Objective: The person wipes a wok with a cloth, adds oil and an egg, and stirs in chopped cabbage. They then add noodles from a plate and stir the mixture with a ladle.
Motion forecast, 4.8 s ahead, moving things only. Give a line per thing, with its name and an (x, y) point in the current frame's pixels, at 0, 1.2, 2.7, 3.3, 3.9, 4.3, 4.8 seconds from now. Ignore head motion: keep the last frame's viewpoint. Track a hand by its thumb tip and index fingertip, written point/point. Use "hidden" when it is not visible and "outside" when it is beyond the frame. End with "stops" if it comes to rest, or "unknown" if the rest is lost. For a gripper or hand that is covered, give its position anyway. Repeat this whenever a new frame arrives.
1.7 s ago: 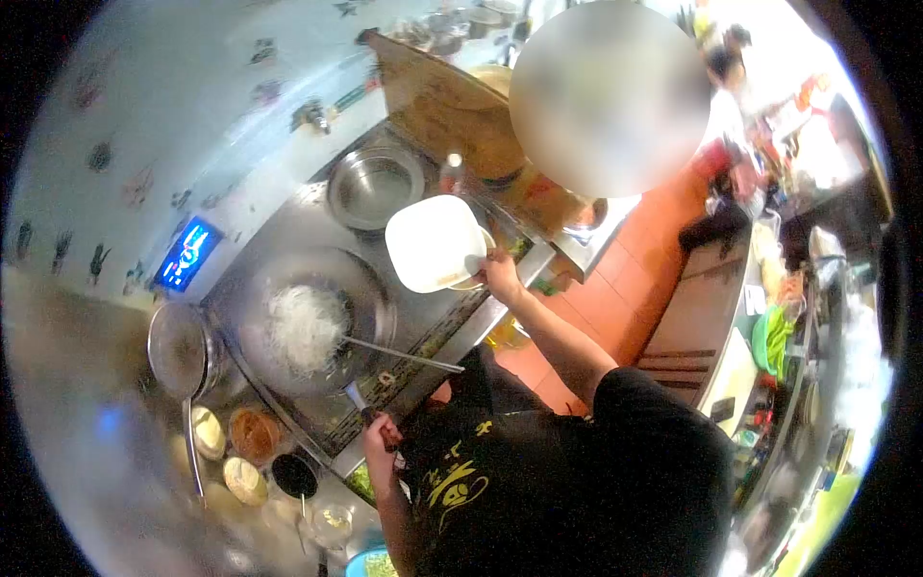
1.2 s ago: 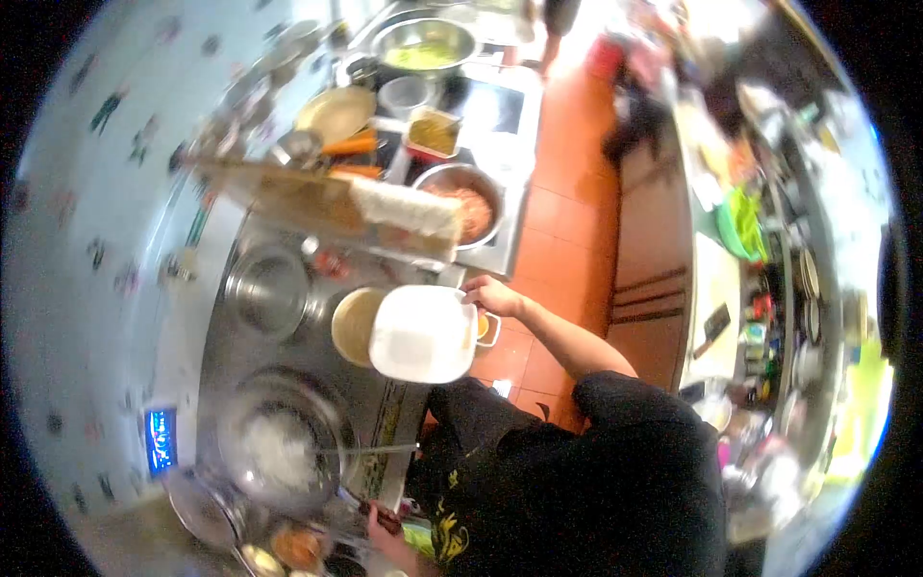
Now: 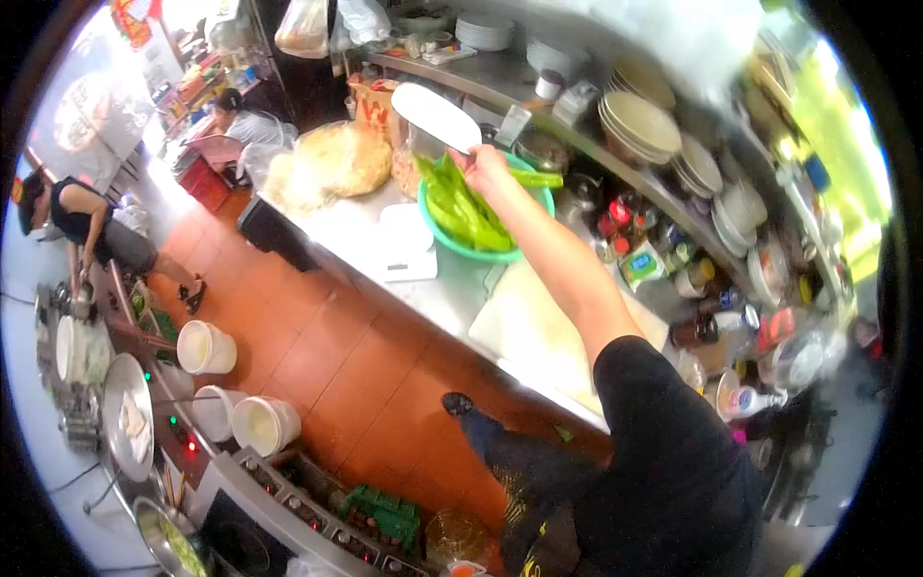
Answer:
left hand: (425, 487)/(433, 485) outside outside stops
right hand: (469, 150)/(466, 142) (493, 563)/(475, 559) outside outside outside stops

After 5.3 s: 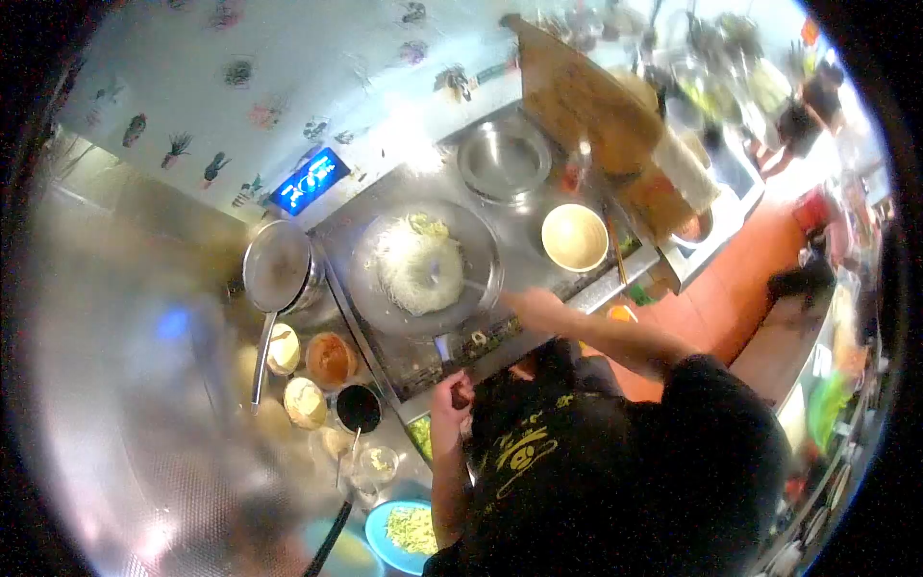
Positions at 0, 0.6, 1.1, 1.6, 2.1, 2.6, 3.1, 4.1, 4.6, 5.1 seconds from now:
steel wok with dark handle: (425, 265) (418, 271) (417, 273) (416, 272) (415, 273) (412, 273) (413, 273) (415, 273) (409, 268) (412, 283)
long metal ladle: (475, 287) (460, 273) (463, 302) (457, 276) (463, 302) (463, 261) (434, 296) (469, 295) (468, 282) (475, 290)
left hand: (461, 379)/(460, 382) (461, 374)/(460, 379) (460, 372)/(461, 377) (461, 373)/(461, 377) (460, 371)/(459, 377) (452, 374)/(452, 379) (453, 373)/(454, 377) (462, 375)/(459, 380) (463, 392)/(461, 404) (462, 403)/(461, 412)
right hand: (517, 310)/(496, 289) (510, 307)/(487, 284) (512, 320)/(485, 299) (509, 309)/(487, 291) (507, 323)/(489, 308) (506, 277)/(491, 269) (482, 294)/(461, 290) (524, 309)/(505, 300) (535, 303)/(515, 292) (540, 317)/(520, 305)

